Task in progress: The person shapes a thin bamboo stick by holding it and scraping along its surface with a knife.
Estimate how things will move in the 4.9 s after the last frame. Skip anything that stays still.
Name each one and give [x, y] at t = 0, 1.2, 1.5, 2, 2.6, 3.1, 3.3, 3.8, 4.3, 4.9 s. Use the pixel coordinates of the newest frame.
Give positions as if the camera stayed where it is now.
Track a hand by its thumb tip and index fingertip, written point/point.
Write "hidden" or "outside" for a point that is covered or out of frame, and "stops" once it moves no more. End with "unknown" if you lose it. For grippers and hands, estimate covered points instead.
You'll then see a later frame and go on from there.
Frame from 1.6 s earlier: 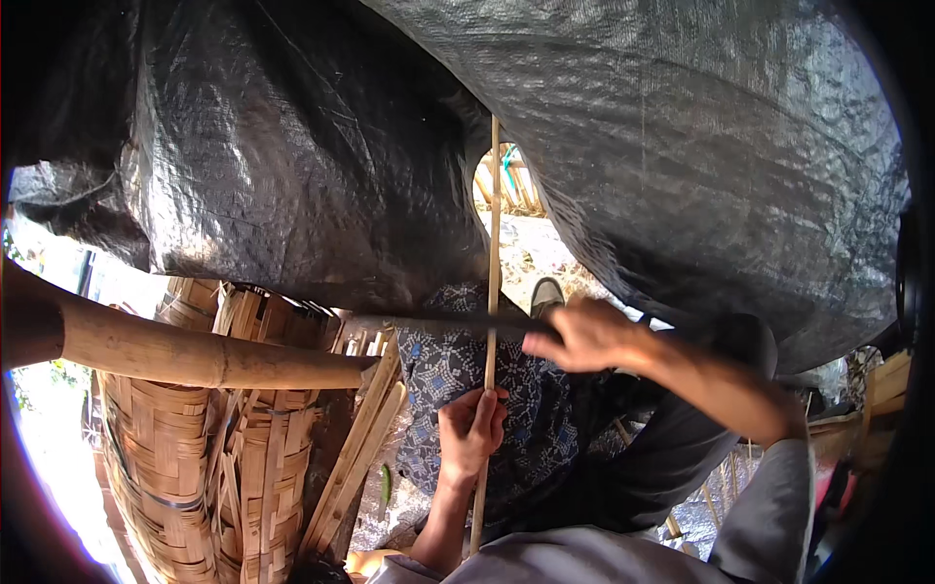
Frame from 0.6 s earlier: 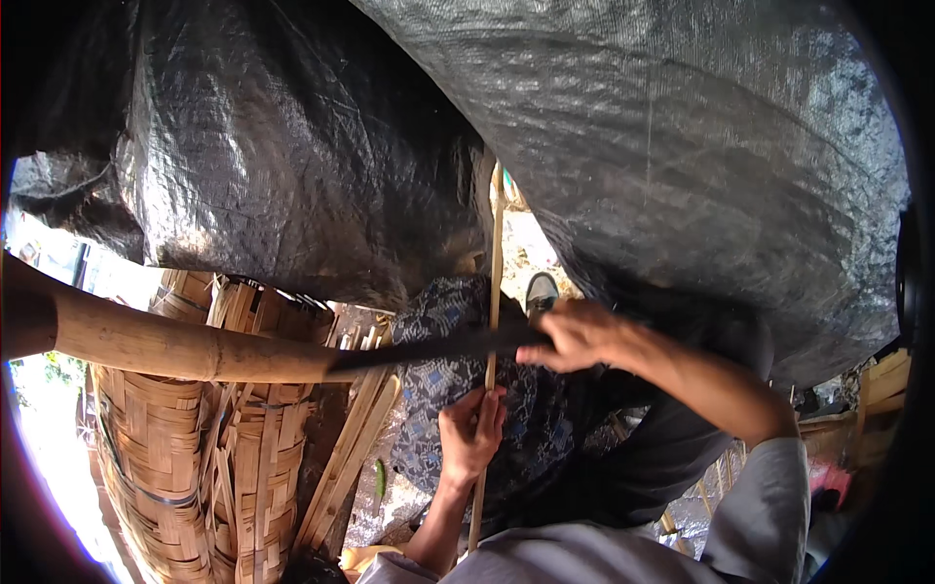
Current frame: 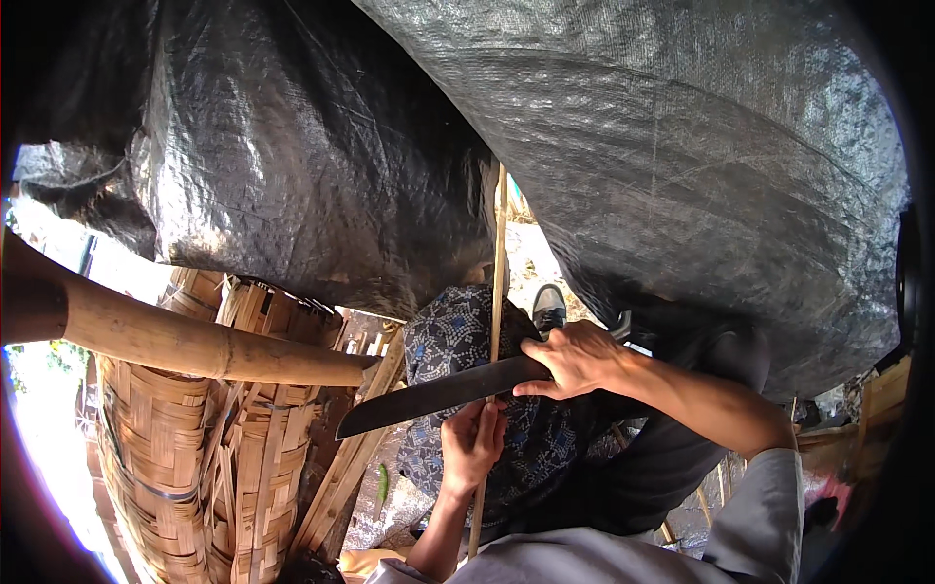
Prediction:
thin bamboo stick: [495, 350] [490, 357] [487, 349] [479, 348] [489, 349] [456, 341] [456, 346] [474, 368] [462, 364] [483, 360]
long dark knife: [470, 384] [484, 249] [467, 400] [488, 384] [445, 426] [455, 407] [484, 375] [481, 378] [459, 397] [460, 404]
left hand: [492, 404]/[504, 410] [487, 428]/[496, 433] [477, 419]/[493, 429] [472, 415]/[487, 427] [483, 417]/[492, 408] [457, 410]/[461, 408] [450, 409]/[464, 412] [464, 427]/[483, 435] [455, 420]/[472, 436] [477, 427]/[484, 449]
right hand: [518, 394]/[548, 356] [512, 311]/[553, 323] [511, 419]/[536, 372] [541, 384]/[543, 345] [516, 439]/[538, 414] [530, 436]/[553, 417] [542, 412]/[560, 408] [526, 429]/[550, 422] [523, 440]/[535, 407] [532, 421]/[548, 389]

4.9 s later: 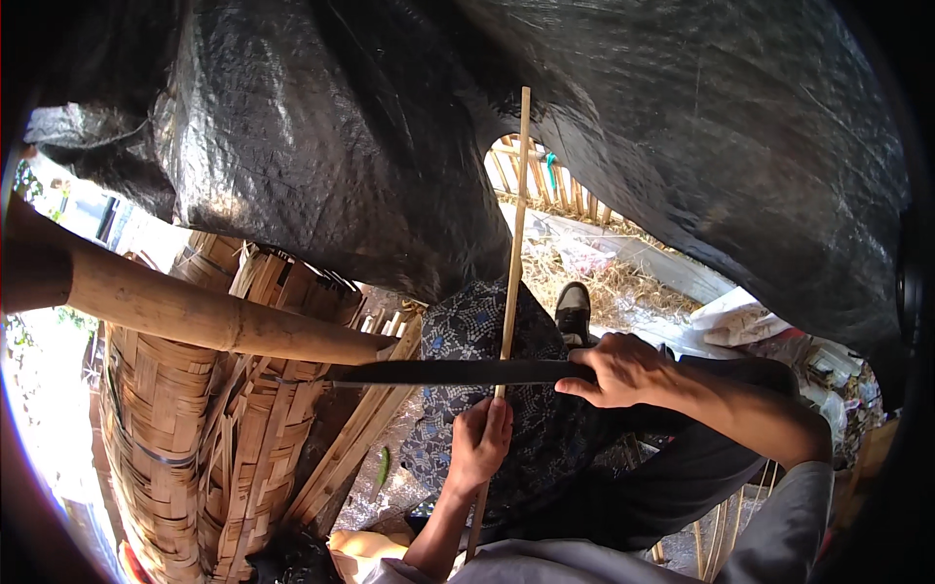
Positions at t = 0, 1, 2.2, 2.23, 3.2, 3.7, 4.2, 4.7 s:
thin bamboo stick: [508, 324] [495, 351] [508, 338] [510, 337] [505, 322] [517, 326] [513, 352] [526, 349]
long dark knife: [482, 372] [567, 195] [510, 263] [526, 248] [489, 348] [548, 209] [478, 384] [500, 307]
left hand: [500, 397]/[506, 423] [486, 401]/[496, 427] [498, 393]/[511, 418] [498, 392]/[511, 416] [497, 382]/[507, 411] [501, 395]/[514, 421] [497, 402]/[507, 439] [512, 417]/[519, 451]
right hand: [560, 390]/[575, 360] [606, 248]/[636, 275] [568, 312]/[609, 317] [576, 301]/[614, 308] [549, 355]/[584, 324] [599, 252]/[626, 278] [544, 400]/[575, 363] [556, 355]/[587, 335]

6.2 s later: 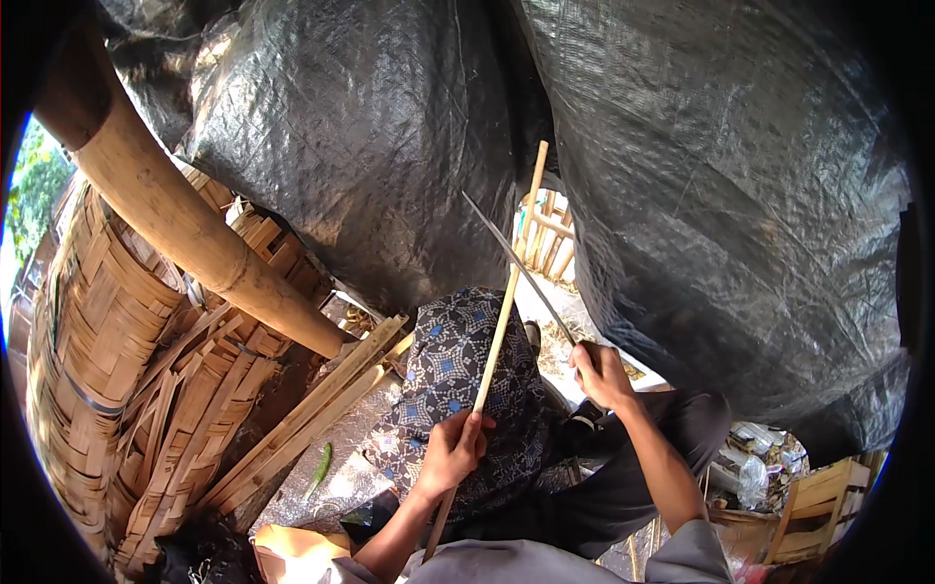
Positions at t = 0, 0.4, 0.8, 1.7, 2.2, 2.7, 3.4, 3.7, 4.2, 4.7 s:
thin bamboo stick: [494, 350] [506, 372] [495, 362] [507, 373] [484, 357] [484, 370] [484, 376] [488, 368] [489, 351] [491, 346]
long dark knife: [535, 286] [516, 324] [446, 409] [472, 384] [463, 377] [495, 304] [491, 313] [464, 383] [484, 368] [482, 360]
left hand: [477, 415]/[489, 431] [480, 444]/[492, 434] [473, 416]/[487, 422] [489, 420]/[498, 427] [477, 386]/[485, 397] [476, 404]/[483, 416] [475, 403]/[482, 417] [476, 400]/[484, 413] [479, 391]/[485, 404] [480, 390]/[487, 401]
right hand: [573, 349]/[572, 365] [556, 393]/[561, 397] [508, 443]/[523, 424] [511, 413]/[532, 400] [503, 392]/[523, 370] [522, 348]/[540, 360] [523, 353]/[544, 366] [506, 402]/[526, 392] [525, 385]/[543, 354] [519, 380]/[533, 357]

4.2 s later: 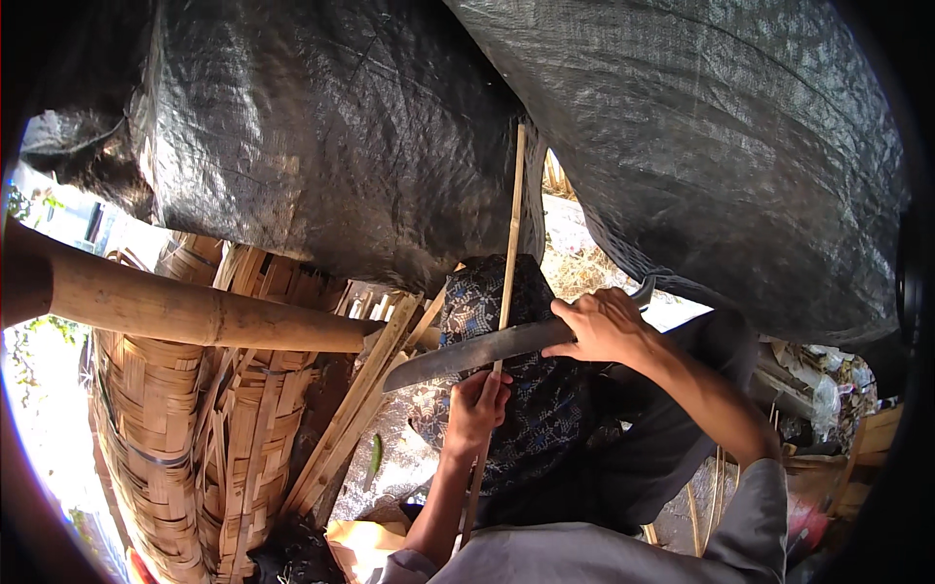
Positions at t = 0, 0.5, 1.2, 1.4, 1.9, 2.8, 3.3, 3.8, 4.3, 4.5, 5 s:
thin bamboo stick: [503, 324] [504, 318] [462, 364] [473, 368] [486, 367] [504, 361] [508, 343] [519, 328] [518, 332] stops
long dark knife: [500, 345] [499, 334] [532, 303] [545, 320] [582, 311] [619, 252] [502, 361] [497, 344] [499, 358] [509, 319] [494, 359]
left hand: [496, 372]/[508, 384] [498, 370]/[510, 380] [462, 410]/[476, 421] [471, 410]/[484, 422] [480, 405]/[494, 411] [501, 374]/[515, 384] [507, 369]/[518, 380] [515, 374]/[523, 380] [511, 372]/[520, 384] stops
right hand: [549, 357]/[568, 315] [544, 349]/[558, 319] [547, 317]/[544, 351] [561, 350]/[558, 375] [595, 364]/[581, 370] [643, 285]/[606, 335] [521, 375]/[553, 350] [510, 364]/[542, 342] [507, 372]/[546, 357] [514, 346]/[551, 346] [506, 370]/[545, 358]

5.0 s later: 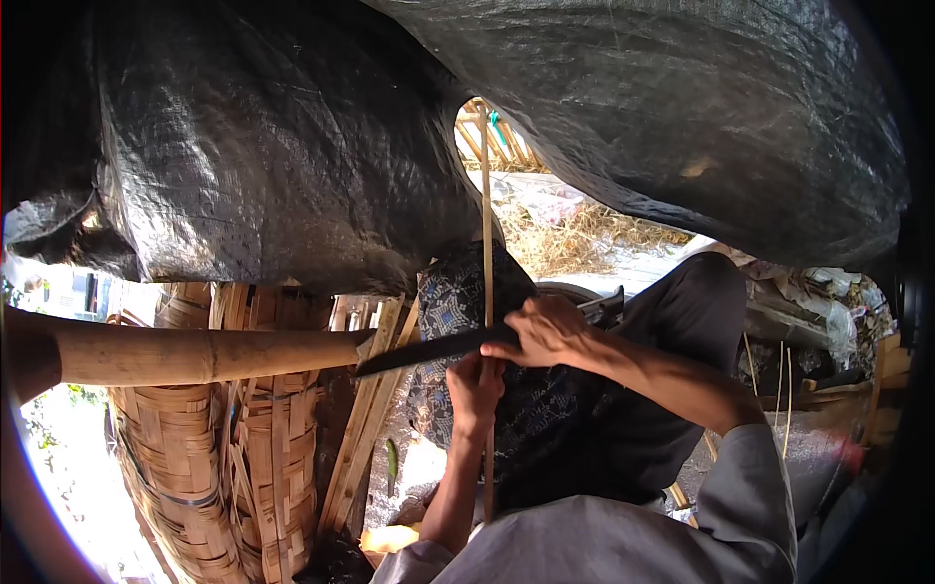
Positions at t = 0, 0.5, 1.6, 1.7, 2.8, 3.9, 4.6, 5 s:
long dark knife: [476, 340] [476, 314] [477, 319] [478, 328] [477, 303] [476, 315] [492, 251] [487, 341]
right hand: [489, 349]/[529, 330] [491, 326]/[529, 314] [494, 331]/[531, 316] [493, 341]/[531, 321] [490, 314]/[529, 296] [492, 331]/[530, 316] [502, 272]/[542, 268] [502, 344]/[534, 317]

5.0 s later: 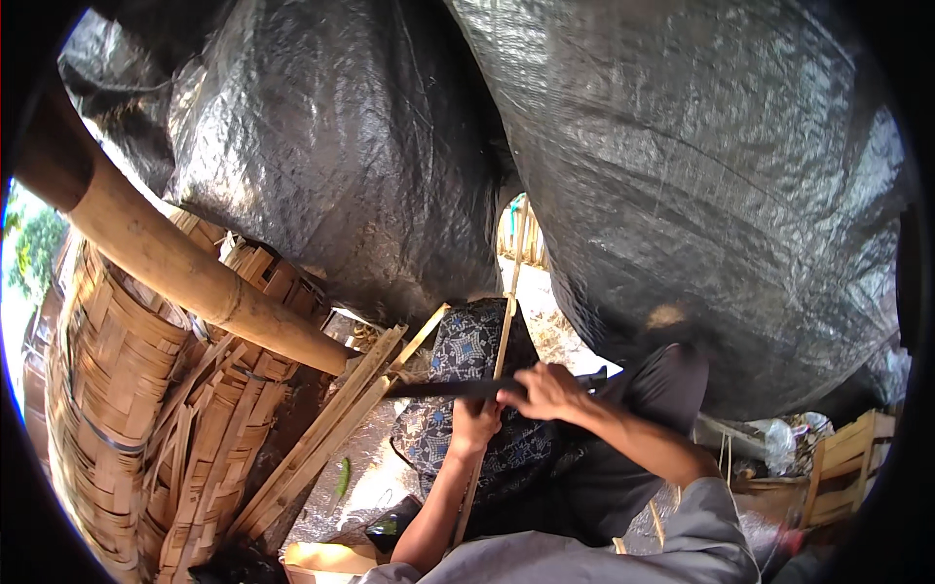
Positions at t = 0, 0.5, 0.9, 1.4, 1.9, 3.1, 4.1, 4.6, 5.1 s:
thin bamboo stick: [500, 365] [497, 371] [482, 380] [482, 387] [477, 390] [474, 378] [467, 387] [472, 385] [445, 373]
long dark knife: [482, 388] [565, 252] [565, 337] [554, 404] [489, 434] [493, 331] [490, 344] [471, 407] [461, 418]
left hand: [496, 392]/[505, 396] [489, 426]/[501, 427] [473, 436]/[485, 438] [473, 422]/[488, 430] [469, 428]/[471, 449] [461, 418]/[467, 438] [455, 427]/[461, 445] [461, 424]/[466, 443] [448, 426]/[447, 424]
right hand: [499, 393]/[525, 380] [575, 264]/[584, 291] [579, 349]/[568, 384] [573, 465]/[558, 449] [528, 450]/[549, 437] [513, 356]/[541, 371] [512, 360]/[545, 365] [502, 408]/[527, 389] [504, 425]/[526, 399]

